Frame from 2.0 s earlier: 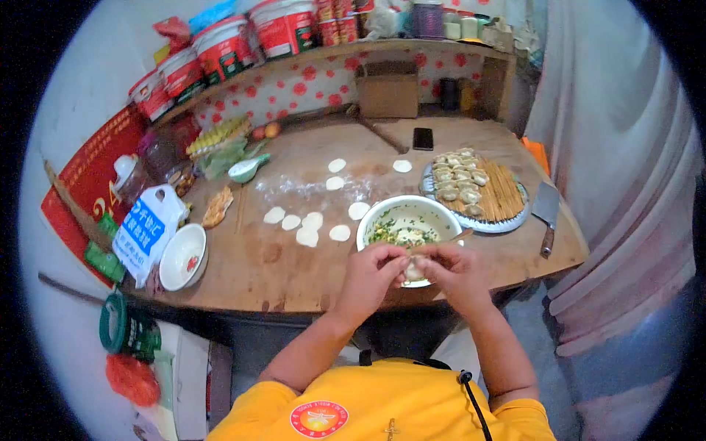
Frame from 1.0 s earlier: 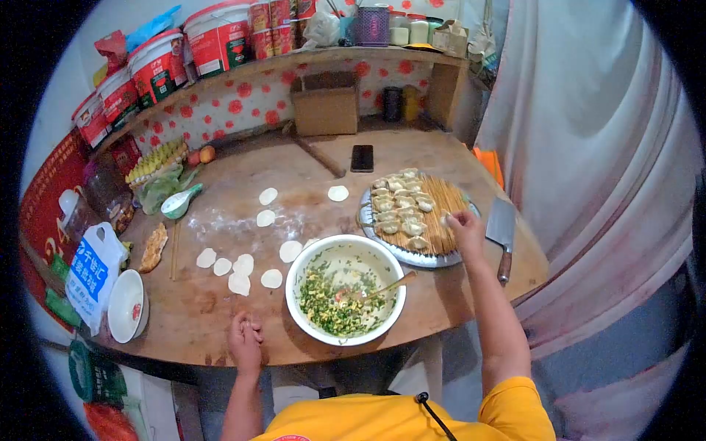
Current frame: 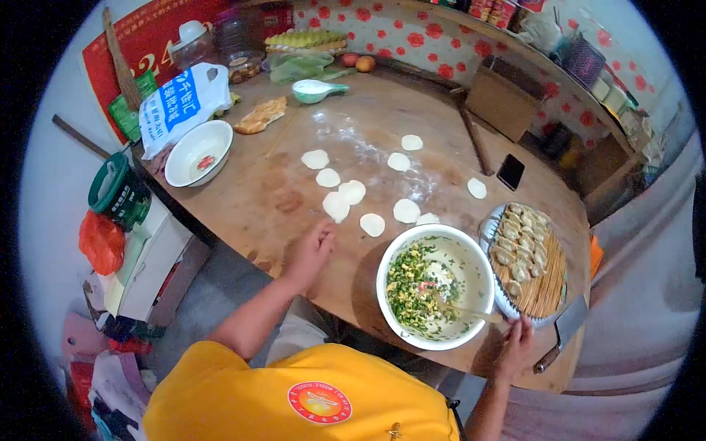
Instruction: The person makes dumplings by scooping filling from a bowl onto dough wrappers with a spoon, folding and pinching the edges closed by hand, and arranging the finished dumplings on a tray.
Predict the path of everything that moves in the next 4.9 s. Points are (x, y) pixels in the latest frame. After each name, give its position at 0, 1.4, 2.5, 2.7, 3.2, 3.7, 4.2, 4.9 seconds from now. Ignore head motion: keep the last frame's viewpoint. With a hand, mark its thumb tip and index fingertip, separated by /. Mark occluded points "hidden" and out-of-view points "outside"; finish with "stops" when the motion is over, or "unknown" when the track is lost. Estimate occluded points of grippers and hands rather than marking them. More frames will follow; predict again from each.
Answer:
round dough wrapper: (406, 211) (368, 213) (337, 257) (342, 254) (363, 259) (431, 272) (435, 272) (423, 274)
metal spoon: (472, 314) (471, 312) (442, 286) (437, 295) (441, 281) (466, 286) (461, 292) (467, 316)
left hand: (330, 236)/(331, 225) (371, 209)/(378, 203) (348, 265)/(347, 252) (351, 262)/(353, 251) (358, 256)/(374, 247) (429, 277)/(446, 258) (433, 279)/(447, 260) (419, 277)/(434, 255)
right hand: (517, 323)/(518, 316) (487, 322)/(497, 307) (460, 278)/(450, 291) (459, 275)/(445, 290) (473, 274)/(463, 287) (489, 303)/(480, 311) (468, 309)/(466, 315) (494, 308)/(487, 314)

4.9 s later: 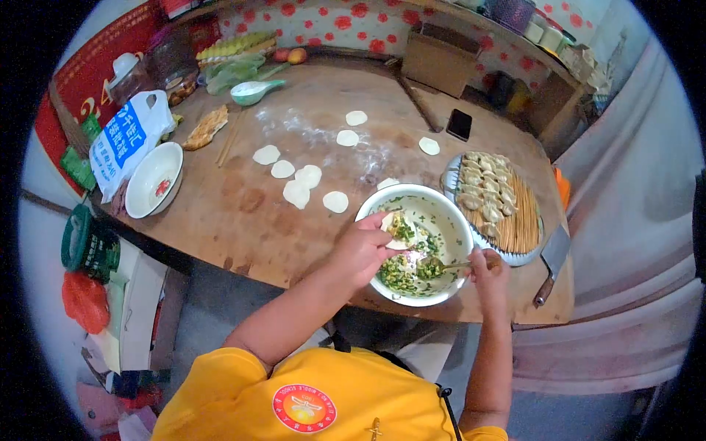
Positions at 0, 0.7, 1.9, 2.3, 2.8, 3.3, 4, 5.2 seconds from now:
round dough wrapper: (396, 230) (399, 241) (399, 241) (400, 242) (399, 237) (405, 235) (402, 253) (411, 277)
metal spoon: (452, 266) (472, 241) stops
left hand: (393, 235)/(402, 211) (400, 251)/(416, 229) (397, 256)/(411, 232) (401, 257)/(413, 233) (383, 222)/(412, 223) (379, 214)/(406, 214) (379, 218)/(409, 221) (412, 289)/(429, 258)
right hand: (475, 250)/(471, 258) (411, 255)/(403, 231) (413, 255)/(415, 238) (418, 256)/(417, 239) (404, 232)/(408, 207) (422, 215)/(424, 190) (412, 278)/(412, 250) (417, 298)/(416, 264)

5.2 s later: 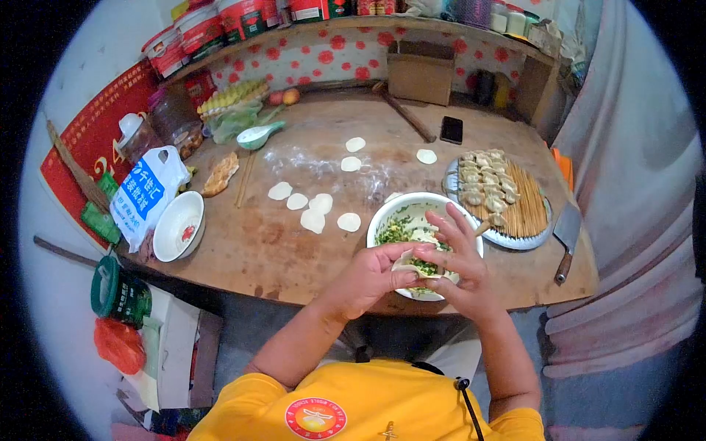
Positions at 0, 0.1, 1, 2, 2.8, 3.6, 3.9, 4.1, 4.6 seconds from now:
round dough wrapper: (417, 266) (416, 266) (418, 268) (435, 260) (437, 277) (446, 288) (441, 282) (444, 278) (430, 272)
left hand: (419, 275)/(431, 247) (418, 275)/(430, 248) (418, 280)/(421, 237) (425, 260)/(431, 242) (430, 285)/(436, 273) (445, 294)/(445, 279) (442, 290)/(447, 268) (433, 281)/(438, 263) (417, 271)/(420, 264)
right hand: (426, 283)/(418, 253) (426, 281)/(418, 255) (426, 277)/(424, 261) (454, 270)/(457, 259) (451, 278)/(458, 268) (462, 292)/(466, 284) (457, 290)/(460, 273) (457, 283)/(456, 271) (440, 273)/(441, 265)

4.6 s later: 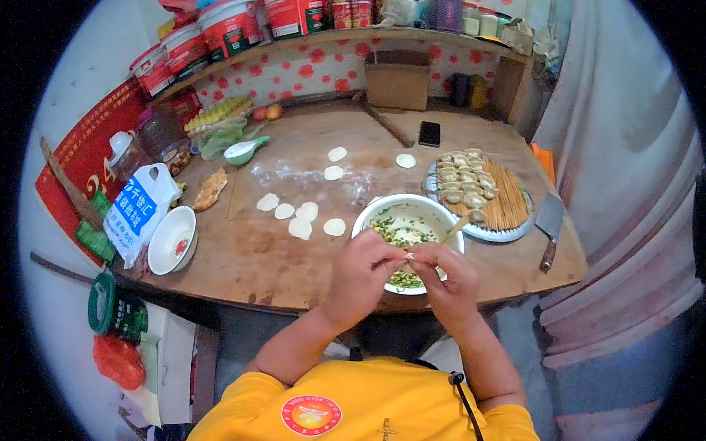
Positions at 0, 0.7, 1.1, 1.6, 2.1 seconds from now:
left hand: (397, 261)/(398, 254) (409, 257)/(411, 245) (404, 252)/(405, 245) (402, 262)/(402, 263) (406, 254)/(406, 249)

